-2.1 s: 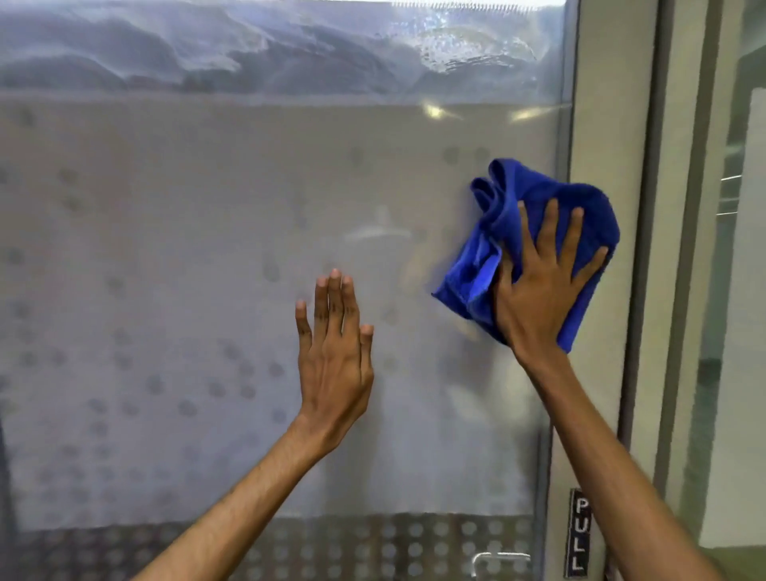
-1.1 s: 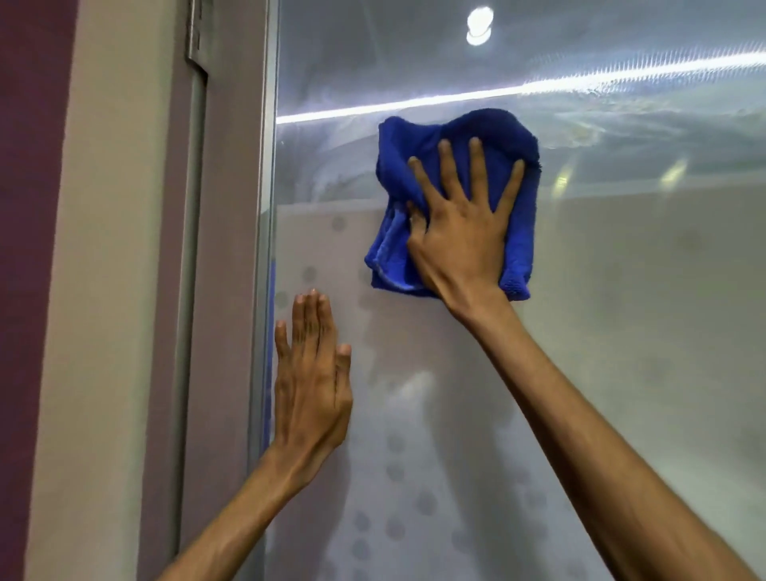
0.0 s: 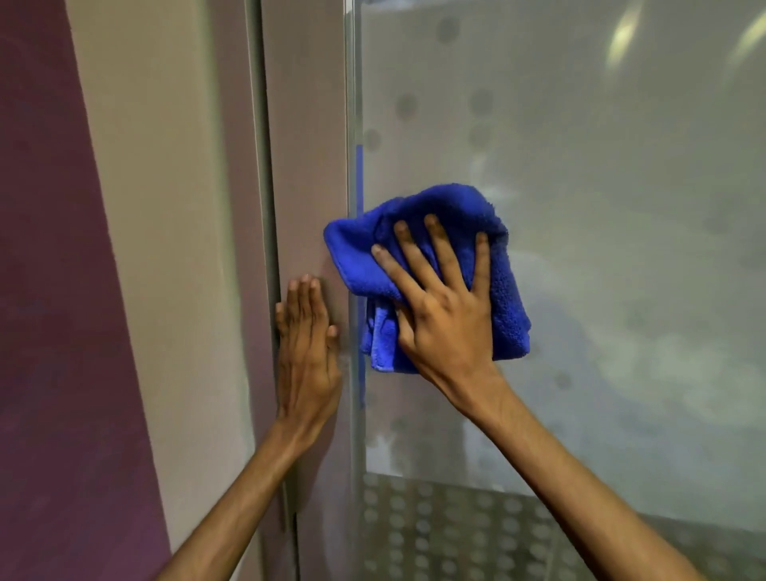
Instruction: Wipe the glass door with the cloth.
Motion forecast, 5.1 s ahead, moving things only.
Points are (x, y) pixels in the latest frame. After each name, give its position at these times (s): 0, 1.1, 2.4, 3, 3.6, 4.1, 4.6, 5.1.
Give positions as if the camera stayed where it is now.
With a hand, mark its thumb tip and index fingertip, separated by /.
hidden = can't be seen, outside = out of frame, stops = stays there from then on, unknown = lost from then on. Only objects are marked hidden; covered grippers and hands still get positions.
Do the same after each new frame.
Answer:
blue microfiber cloth: (431, 278) (665, 303) outside outside (654, 522) (638, 515) (636, 342) (565, 460)
left hand: (326, 322)/(308, 281) (383, 345)/(361, 301) (677, 351)/(651, 297) (635, 433)/(611, 381) (499, 401)/(479, 353) (472, 405)/(459, 357) (432, 380)/(417, 334) (412, 403)/(392, 358)
right hand: (395, 289)/(386, 237) (650, 311)/(640, 245) outside outside (622, 529)/(607, 470) (622, 520)/(608, 456) (602, 342)/(615, 282) (540, 466)/(532, 410)

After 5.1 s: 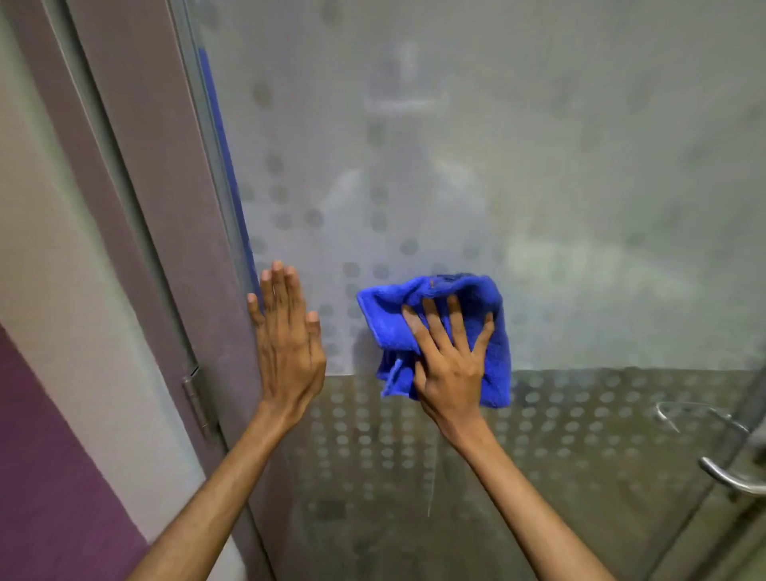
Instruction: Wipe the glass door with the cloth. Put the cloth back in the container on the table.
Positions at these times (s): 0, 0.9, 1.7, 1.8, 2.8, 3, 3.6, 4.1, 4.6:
blue microfiber cloth: (440, 338) (498, 469) outside outside hidden hidden hidden hidden hidden
left hand: (305, 309)/(280, 269) (509, 442)/(519, 446) (745, 464)/(748, 474) outside outside outside unknown
right hand: (424, 346)/(413, 301) (492, 475)/(501, 417) outside outside unknown

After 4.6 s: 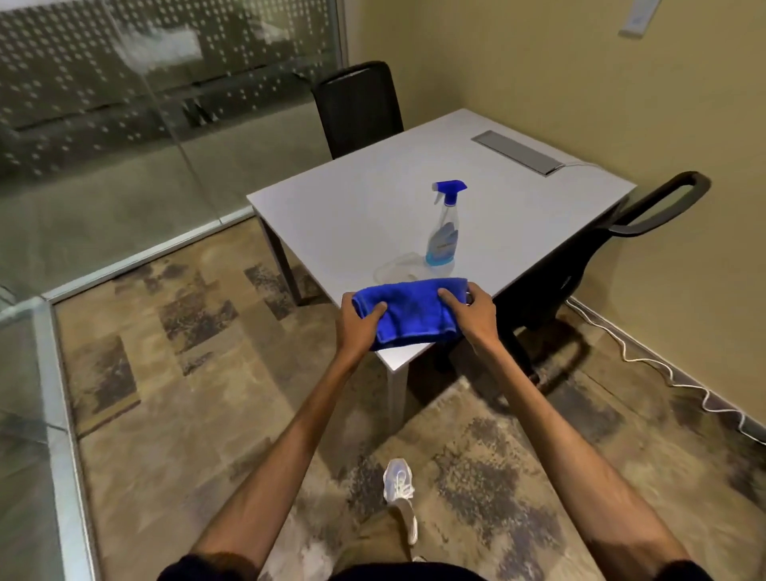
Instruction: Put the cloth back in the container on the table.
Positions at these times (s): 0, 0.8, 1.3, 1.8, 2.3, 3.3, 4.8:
blue microfiber cloth: (410, 313) (417, 287) (420, 296) (422, 296) (431, 286) stops
clear spray bottle with blue trigger: (444, 228) (444, 228) (444, 228) (444, 228) (444, 228) (428, 209) (395, 264)
left hand: (383, 304)/(366, 300) (409, 296)/(395, 287) (399, 313)/(391, 291) (407, 311)/(390, 301) (413, 295)/(393, 280) (440, 208)/(425, 200) (400, 259)/(389, 256)
right hand: (440, 287)/(451, 286) (433, 281)/(434, 272) (439, 290)/(430, 278) (433, 283)/(427, 278) (441, 256)/(444, 251) (430, 189)/(429, 182) (401, 243)/(396, 236)

